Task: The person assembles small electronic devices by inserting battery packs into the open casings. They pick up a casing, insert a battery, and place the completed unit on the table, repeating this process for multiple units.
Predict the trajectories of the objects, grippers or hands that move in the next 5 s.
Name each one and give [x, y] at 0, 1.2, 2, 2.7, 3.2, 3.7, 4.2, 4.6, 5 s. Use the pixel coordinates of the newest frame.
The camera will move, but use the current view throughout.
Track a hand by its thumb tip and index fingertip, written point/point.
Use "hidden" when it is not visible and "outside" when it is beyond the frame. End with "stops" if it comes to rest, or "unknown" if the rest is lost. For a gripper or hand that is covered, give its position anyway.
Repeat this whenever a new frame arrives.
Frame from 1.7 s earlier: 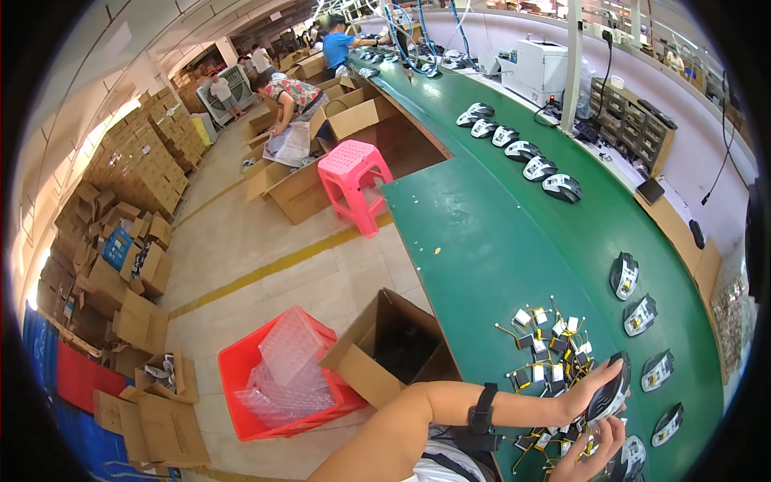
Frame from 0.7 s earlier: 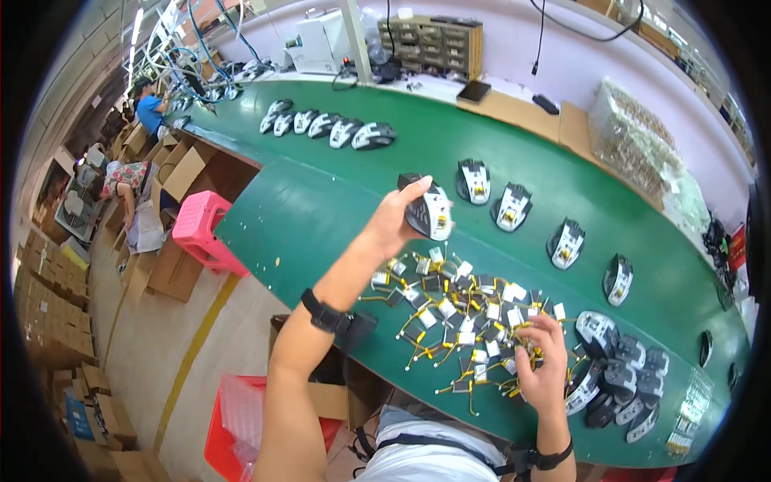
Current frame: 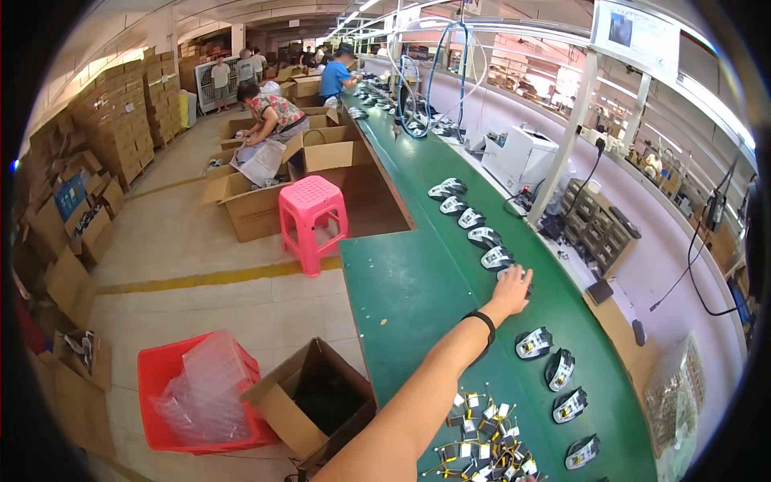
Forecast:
black and silver mouse casing: [517, 278] [541, 365] [563, 459] [556, 480] outside outside outside outside outside
left hand: [525, 300]/[526, 271] [548, 365]/[549, 353] [548, 463]/[563, 451] [542, 451]/[555, 460] outside/[558, 460] outside/[551, 478] outside/[553, 476] outside/[552, 481] outside

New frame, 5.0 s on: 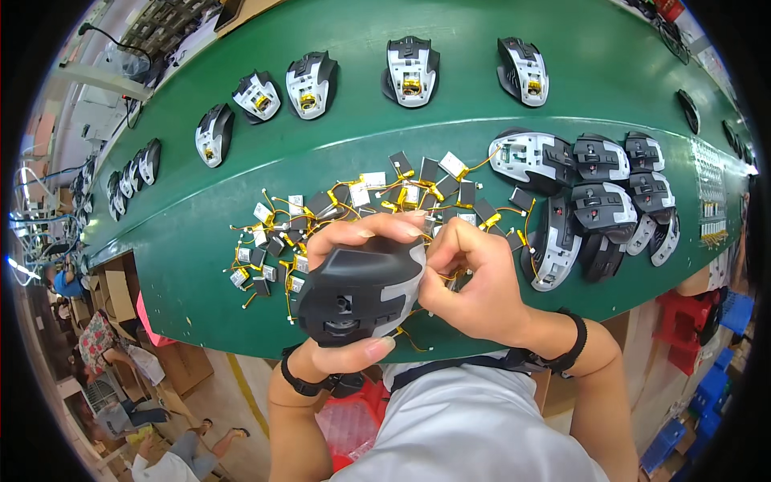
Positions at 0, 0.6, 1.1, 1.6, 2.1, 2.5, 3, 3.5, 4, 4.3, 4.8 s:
black and silver mouse casing: [359, 290] [341, 269] [340, 266] [343, 249] [329, 231] [347, 236] stops
small silver battery pack with yellow tape and wires: [458, 280] hidden hidden hidden [446, 219] [414, 258] [447, 245] [428, 253] [400, 254] stops
left hand: [389, 348]/[359, 228] [357, 342]/[332, 210] [344, 333]/[355, 204] [333, 296]/[365, 185] [282, 227]/[343, 165] [298, 212]/[363, 173] [298, 211]/[364, 172] [297, 210]/[363, 174] [299, 210]/[362, 173] [294, 208]/[355, 171] [294, 207]/[355, 170]
right hand: [419, 273]/[437, 268] [406, 267]/[416, 246] [413, 278]/[424, 267] [410, 269]/[415, 264] [435, 235]/[431, 196] [421, 276]/[392, 222] [423, 256]/[415, 204] [424, 261]/[405, 238] [408, 276]/[388, 232] [409, 277]/[390, 242] [407, 268]/[414, 250]

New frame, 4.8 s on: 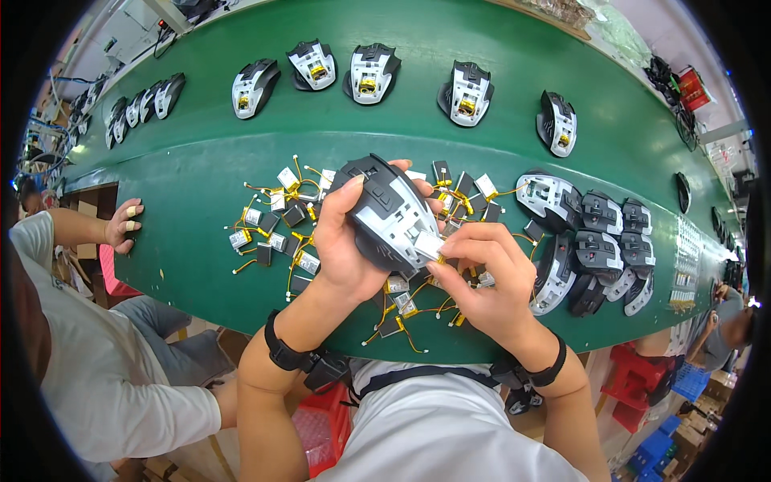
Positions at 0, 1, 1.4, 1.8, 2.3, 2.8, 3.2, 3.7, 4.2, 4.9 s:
black and silver mouse casing: [385, 216] [431, 203] [266, 314] [384, 231] [476, 248] [476, 249] [488, 242] [497, 236] [484, 217] [471, 187]
small silver battery pack with yellow tape and wires: [429, 246] [463, 239] hidden hidden hidden hidden hidden [530, 250] [520, 247] hidden
left hand: [347, 177]/[409, 162] [391, 171]/[435, 168] [230, 302]/[263, 260] [324, 242]/[378, 206] [469, 234]/[500, 241] [468, 234]/[499, 241] [487, 227]/[515, 224] [510, 226]/[525, 219] [482, 195]/[509, 189] [439, 158]/[483, 154]
right hand: [433, 265]/[449, 248] [452, 263]/[466, 255] [309, 346]/[299, 334] [431, 334]/[422, 334] [507, 317]/[512, 309] [512, 314]/[513, 311] [531, 310]/[535, 304] [531, 290]/[548, 287] [534, 285]/[545, 286] [526, 260]/[526, 246]

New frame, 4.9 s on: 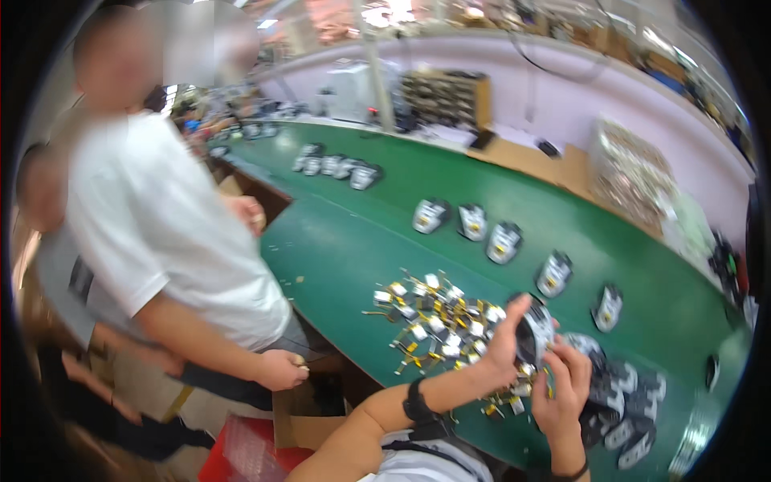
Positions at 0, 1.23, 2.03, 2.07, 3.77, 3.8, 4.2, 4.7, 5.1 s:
black and silver mouse casing: [532, 330] [530, 320] [534, 270] stops
black and silver mouse casing: [365, 177] [365, 177] [365, 177] [365, 177] [443, 231] [457, 244] [515, 322] [515, 341] [516, 344]
small silver battery pack with yellow tape and wires: hidden [529, 344] [533, 280] stops
left hand: [520, 299]/[544, 306] [530, 321]/[530, 306] [426, 195]/[418, 187] [417, 193]/[408, 184] [426, 205]/[444, 218] [440, 218]/[462, 235] [516, 306]/[532, 313] [512, 312]/[535, 327] [514, 315]/[535, 332]
right hand: [547, 373]/[548, 357] [526, 360]/[525, 353] [515, 382]/[523, 363] [516, 383]/[525, 366] [528, 370]/[534, 370] [530, 369]/[536, 370] [538, 367]/[541, 363] [522, 378]/[527, 372] [521, 378]/[527, 373]

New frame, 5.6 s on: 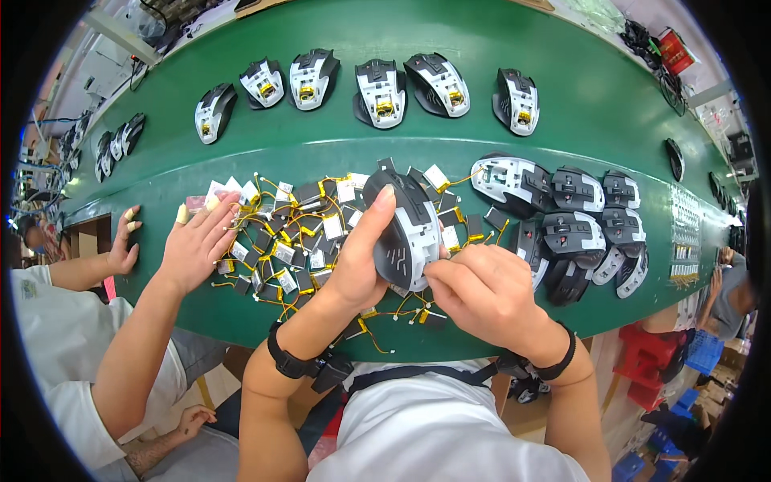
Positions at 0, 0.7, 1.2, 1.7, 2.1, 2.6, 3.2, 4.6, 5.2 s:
black and silver mouse casing: [402, 230] [387, 223] [397, 229] [406, 234] [411, 236] [404, 236] [402, 232] [374, 218] [374, 226]
left hand: [378, 189]/[429, 193] [355, 188]/[415, 185] [362, 191]/[421, 191] [369, 194]/[423, 193] [385, 204]/[427, 194] [359, 195]/[427, 185] [351, 196]/[423, 185] [325, 195]/[388, 167] [321, 200]/[384, 166]
right hand: [439, 276]/[440, 269] [435, 280]/[428, 268] [438, 277]/[434, 268] [435, 278]/[439, 269] [442, 282]/[445, 271] [434, 275]/[444, 267] [436, 279]/[442, 268] [430, 277]/[418, 257] [443, 283]/[416, 259]

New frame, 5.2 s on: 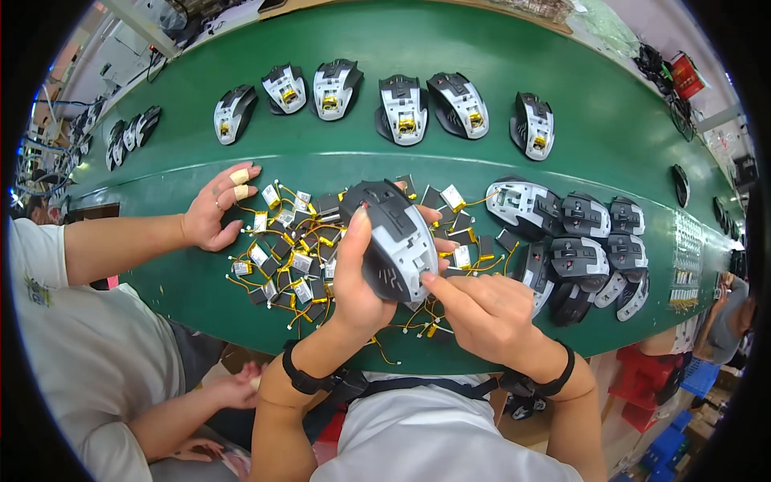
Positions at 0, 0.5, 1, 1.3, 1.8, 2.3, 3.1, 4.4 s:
black and silver mouse casing: [390, 241] [377, 254] [390, 270] [400, 276] [371, 244] [407, 258] [453, 276] [434, 278]
small silver battery pack with yellow tape and wires: hidden hidden hidden hidden [470, 300] hidden hidden [462, 332]
left hand: [343, 214]/[404, 184] [362, 293]/[396, 173] [365, 306]/[415, 191] [378, 316]/[425, 199] [324, 242]/[390, 171] [378, 246]/[423, 184] [409, 248]/[467, 236] [388, 237]/[451, 227]
right hand: [453, 300]/[430, 276] [438, 295]/[428, 266] [433, 312]/[417, 304] [436, 311]/[426, 311] [445, 312]/[434, 292] [391, 265]/[393, 241] [472, 334]/[503, 308] [466, 338]/[469, 327]

